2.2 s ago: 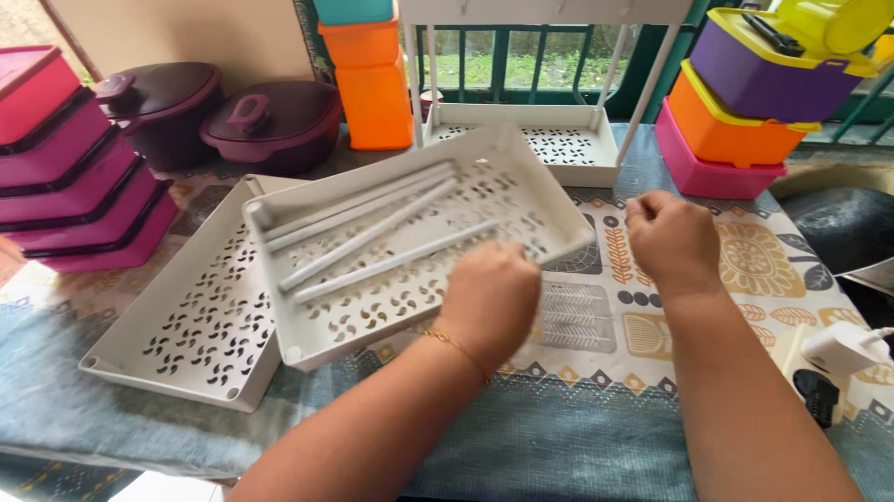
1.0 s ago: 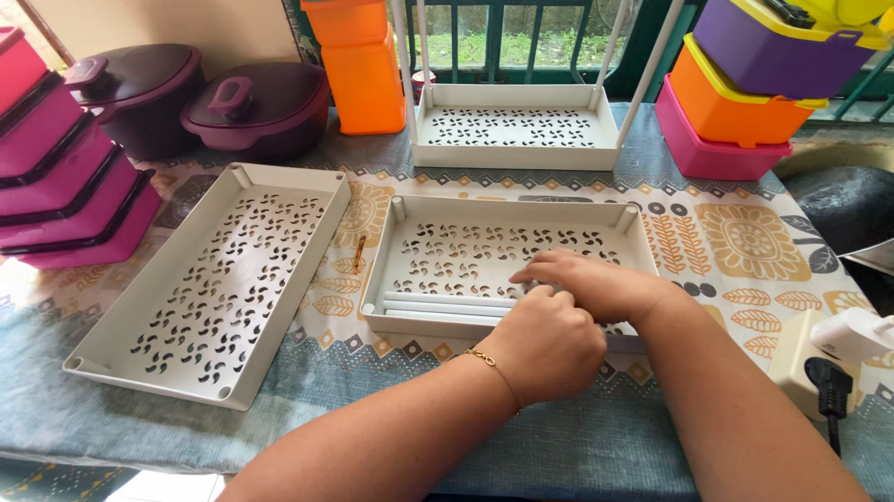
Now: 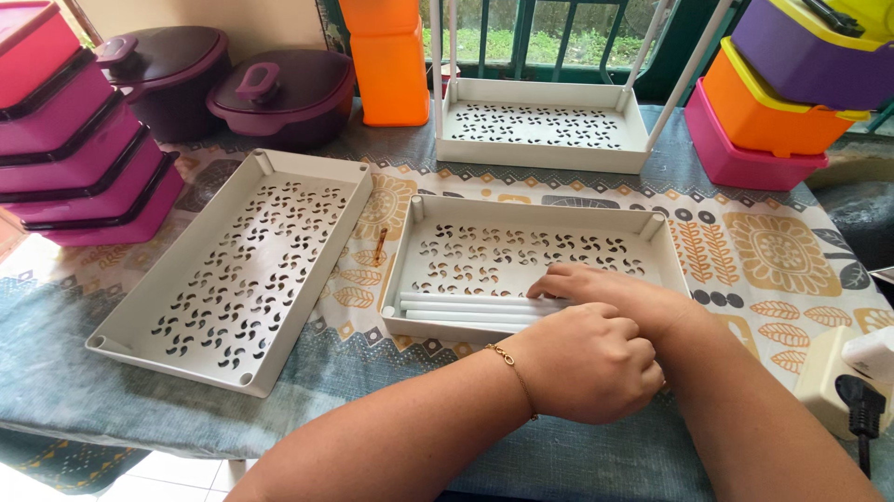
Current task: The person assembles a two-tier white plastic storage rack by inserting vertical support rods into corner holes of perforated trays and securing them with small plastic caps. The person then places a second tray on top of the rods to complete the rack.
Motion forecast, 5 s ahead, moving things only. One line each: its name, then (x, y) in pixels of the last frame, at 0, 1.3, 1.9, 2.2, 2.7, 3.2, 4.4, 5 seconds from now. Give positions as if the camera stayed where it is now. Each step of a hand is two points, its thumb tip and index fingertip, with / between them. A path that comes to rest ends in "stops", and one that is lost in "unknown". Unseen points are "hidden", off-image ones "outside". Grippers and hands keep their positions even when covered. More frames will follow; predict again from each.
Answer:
white perforated tray: (534, 271) (518, 262) (117, 278) (114, 283) (162, 274) (272, 259) (288, 250) (207, 295)
white perforated tray: (240, 268) (240, 268) (240, 268) (240, 268) (240, 268) (471, 207) (527, 316) (527, 316)
bunch of white rods: (478, 310) (655, 144) (595, 159) (576, 166) (571, 171) (629, 143) (674, 135) (667, 144)
left hand: (636, 390)/(622, 380) (577, 336)/(580, 331) (278, 236)/(281, 235) (268, 219)/(272, 221) (327, 259)/(311, 252) (404, 299)/(404, 296) (380, 307)/(394, 304) (303, 286)/(321, 280)
right hand: (569, 315)/(522, 300) (655, 195)/(680, 191) (613, 207)/(633, 208) (597, 211)/(615, 207) (594, 217)/(609, 211) (637, 193)/(655, 190) (669, 196)/(691, 191) (666, 204)/(687, 196)

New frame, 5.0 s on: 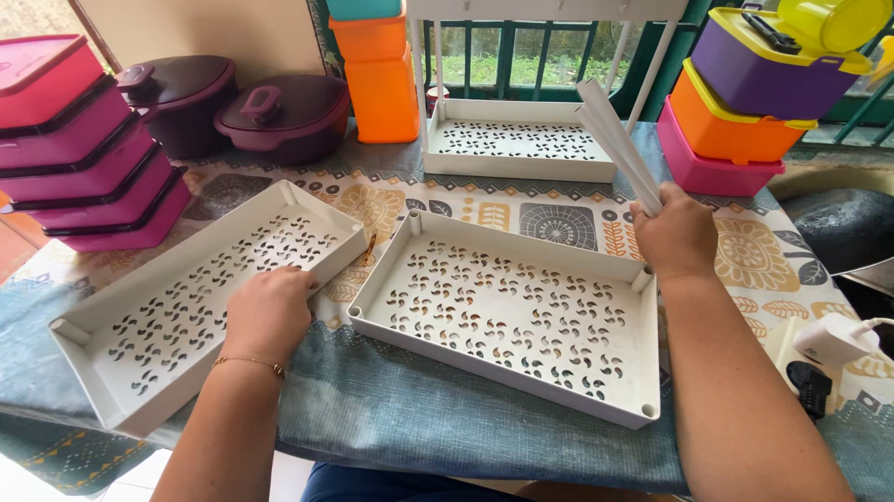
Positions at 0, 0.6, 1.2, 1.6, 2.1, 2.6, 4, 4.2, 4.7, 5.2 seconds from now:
white perforated tray: (210, 300) (260, 251) stops
white perforated tray: (506, 310) (509, 300) (511, 291) (503, 273) stops
bunch of white rods: (623, 151) (633, 149) (636, 148) (588, 155) (473, 240) (478, 252) (510, 266) (510, 266) (486, 262) (468, 256)
left hand: (298, 290)/(314, 285) (424, 348)/(426, 356) (432, 345)/(435, 346) (506, 272)/(488, 215) (472, 229)/(467, 206) (430, 200)/(437, 191) (531, 349)/(541, 341) (529, 340)/(536, 335) (539, 338)/(519, 334) (534, 285)/(528, 278)
right hand: (632, 206)/(651, 198) (637, 204)/(660, 200) (639, 201)/(660, 195) (575, 224)/(582, 220) (506, 300)/(506, 289) (540, 294)/(549, 287) (607, 212)/(589, 202) (605, 217)/(587, 206) (534, 313)/(516, 257) (530, 310)/(522, 292)

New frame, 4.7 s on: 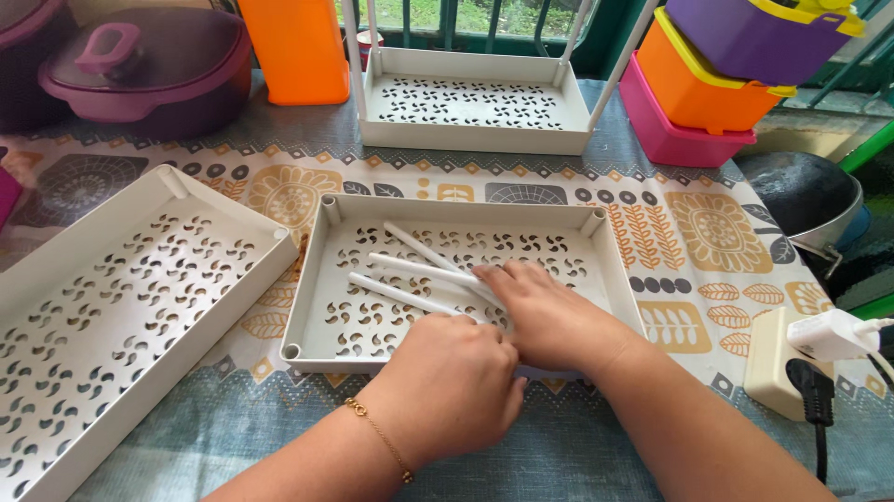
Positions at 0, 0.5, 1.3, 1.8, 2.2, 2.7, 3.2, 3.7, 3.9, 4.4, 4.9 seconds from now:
bunch of white rods: (440, 276) (419, 280) (522, 155) (385, 124) (385, 125) (497, 181) (509, 190) (467, 191) (482, 190) (502, 180) (476, 258)
single white rod: hidden hidden hidden (434, 376) (515, 296) (580, 194) (537, 199) (575, 192) (574, 197) (558, 192) (672, 142)
left hand: (517, 387)/(491, 380) (515, 330)/(506, 319) (500, 295)/(505, 284) (432, 238)/(439, 220) (434, 240)/(450, 212) (506, 301)/(520, 285) (511, 306)/(524, 314) (493, 294)/(526, 284) (503, 306)/(531, 289) (501, 304)/(513, 292) (397, 287)/(404, 281)
right hand: (503, 336)/(477, 264) (497, 332)/(486, 308) (508, 249)/(479, 237) (477, 401)/(467, 373) (531, 310)/(535, 310) (574, 220)/(552, 214) (502, 264)/(481, 238) (529, 249)/(519, 204) (529, 245)/(509, 214) (526, 249)/(497, 223) (619, 182)/(607, 196)

